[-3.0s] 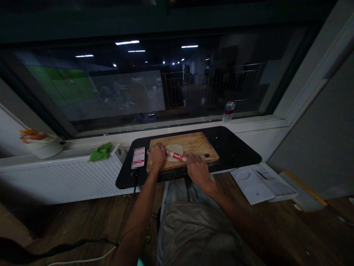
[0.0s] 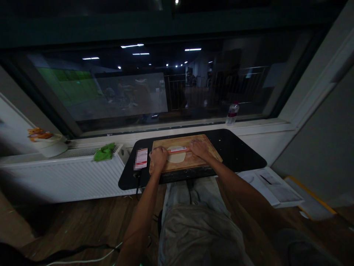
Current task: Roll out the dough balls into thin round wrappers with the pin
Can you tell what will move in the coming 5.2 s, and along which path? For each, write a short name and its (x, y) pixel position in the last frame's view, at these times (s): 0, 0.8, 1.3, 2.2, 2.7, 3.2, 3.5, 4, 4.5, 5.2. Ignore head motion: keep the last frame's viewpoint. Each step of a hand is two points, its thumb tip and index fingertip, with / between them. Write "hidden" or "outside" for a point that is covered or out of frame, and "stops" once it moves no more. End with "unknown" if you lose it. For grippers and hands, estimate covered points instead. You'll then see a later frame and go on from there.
wooden rolling pin with red and white label: (178, 150) (177, 155) (177, 158) (174, 161) (173, 162) (173, 164) (174, 163) (174, 162) (176, 156) (175, 149)
left hand: (162, 148)/(163, 150) (162, 148)/(164, 149) (162, 147)/(165, 149) (161, 151)/(164, 152) (160, 153)/(164, 153) (159, 156)/(163, 155) (159, 156)/(163, 155) (160, 154)/(162, 154) (164, 150)/(163, 150) (161, 142)/(161, 140)

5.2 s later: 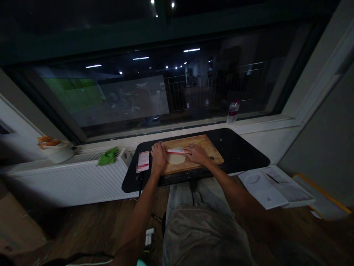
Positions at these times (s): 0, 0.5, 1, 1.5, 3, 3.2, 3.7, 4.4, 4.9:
wooden rolling pin with red and white label: (176, 151) (182, 140) (184, 140) (184, 140) (181, 147) (180, 148) (180, 151) (182, 155) (182, 158)
left hand: (162, 144)/(162, 142) (172, 150)/(171, 149) (184, 151)/(185, 149) (182, 160)/(185, 154) (173, 147)/(173, 145) (172, 146)/(172, 149) (172, 149)/(172, 152) (172, 155)/(174, 154) (172, 158)/(174, 157)
right hand: (183, 153)/(183, 149) (189, 145)/(188, 142) (189, 145)/(188, 141) (189, 145)/(188, 141) (187, 149)/(186, 147) (188, 146)/(186, 146) (190, 148)/(188, 149) (191, 153)/(187, 152) (190, 156)/(187, 154)

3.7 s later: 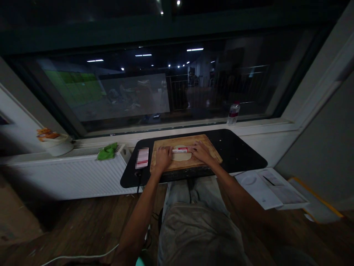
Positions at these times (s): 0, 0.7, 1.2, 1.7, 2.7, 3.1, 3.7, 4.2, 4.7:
wooden rolling pin with red and white label: (180, 150) (181, 154) (181, 157) (181, 158) (181, 160) (181, 164) (180, 158) (181, 156) (180, 159)
left hand: (172, 148)/(172, 151) (172, 154)/(173, 152) (171, 157)/(173, 156) (172, 159)/(173, 157) (171, 160)/(174, 158) (172, 165)/(174, 162) (170, 156)/(172, 153) (170, 154)/(171, 151) (169, 158)/(170, 156)
right hand: (189, 148)/(187, 148) (190, 153)/(187, 151) (190, 156)/(186, 154) (190, 158)/(186, 155) (191, 160)/(187, 156) (191, 164)/(186, 161) (190, 152)/(189, 154) (192, 149)/(189, 147) (193, 152)/(192, 153)

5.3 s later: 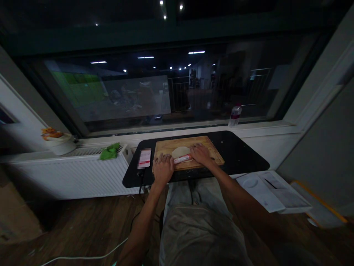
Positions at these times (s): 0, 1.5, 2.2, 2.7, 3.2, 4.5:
wooden rolling pin with red and white label: (182, 159) (185, 161) (182, 146) (182, 141) stops
left hand: (171, 158)/(171, 156) (179, 173)/(180, 163) (169, 149)/(161, 139) (193, 158)/(185, 151) (184, 159)/(185, 151) (182, 162)/(185, 154)
right hand: (191, 148)/(191, 150) (192, 147)/(187, 147) (192, 148)/(188, 143) (194, 146)/(192, 141) stops

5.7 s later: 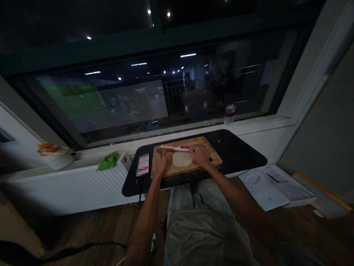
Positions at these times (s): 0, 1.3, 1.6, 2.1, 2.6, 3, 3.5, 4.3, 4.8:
wooden rolling pin with red and white label: (181, 149) (183, 156) (183, 159) (184, 161) (185, 162) (185, 160) (184, 155) (186, 159) (186, 158)
left hand: (164, 150)/(163, 146) (172, 159)/(174, 157) (173, 163)/(175, 158) (174, 163)/(176, 159) (176, 163)/(178, 160) (176, 158)/(177, 155) (176, 153)/(175, 151) (177, 154)/(178, 155) (178, 155)/(179, 154)
right hand: (192, 149)/(192, 149) (192, 151)/(192, 154) (193, 154)/(192, 156) (195, 157)/(193, 159) (196, 161)/(193, 161) (195, 157)/(192, 152) (192, 146)/(192, 149) (195, 160)/(195, 153) (195, 155)/(194, 150)

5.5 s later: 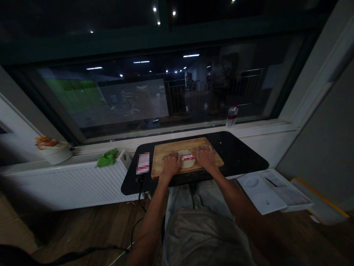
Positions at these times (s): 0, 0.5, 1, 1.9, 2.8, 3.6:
wooden rolling pin with red and white label: (186, 157) (187, 160) (187, 163) (188, 165) (188, 166) (185, 159)
left hand: (180, 154)/(177, 156) (179, 157)/(177, 156) (179, 162)/(178, 160) (180, 166)/(180, 162) (180, 168)/(180, 164) (177, 156)/(177, 155)
right hand: (197, 149)/(198, 153) (200, 154)/(199, 153) (203, 159)/(202, 154) (203, 163)/(203, 157) (201, 165)/(201, 159) (197, 151)/(197, 154)

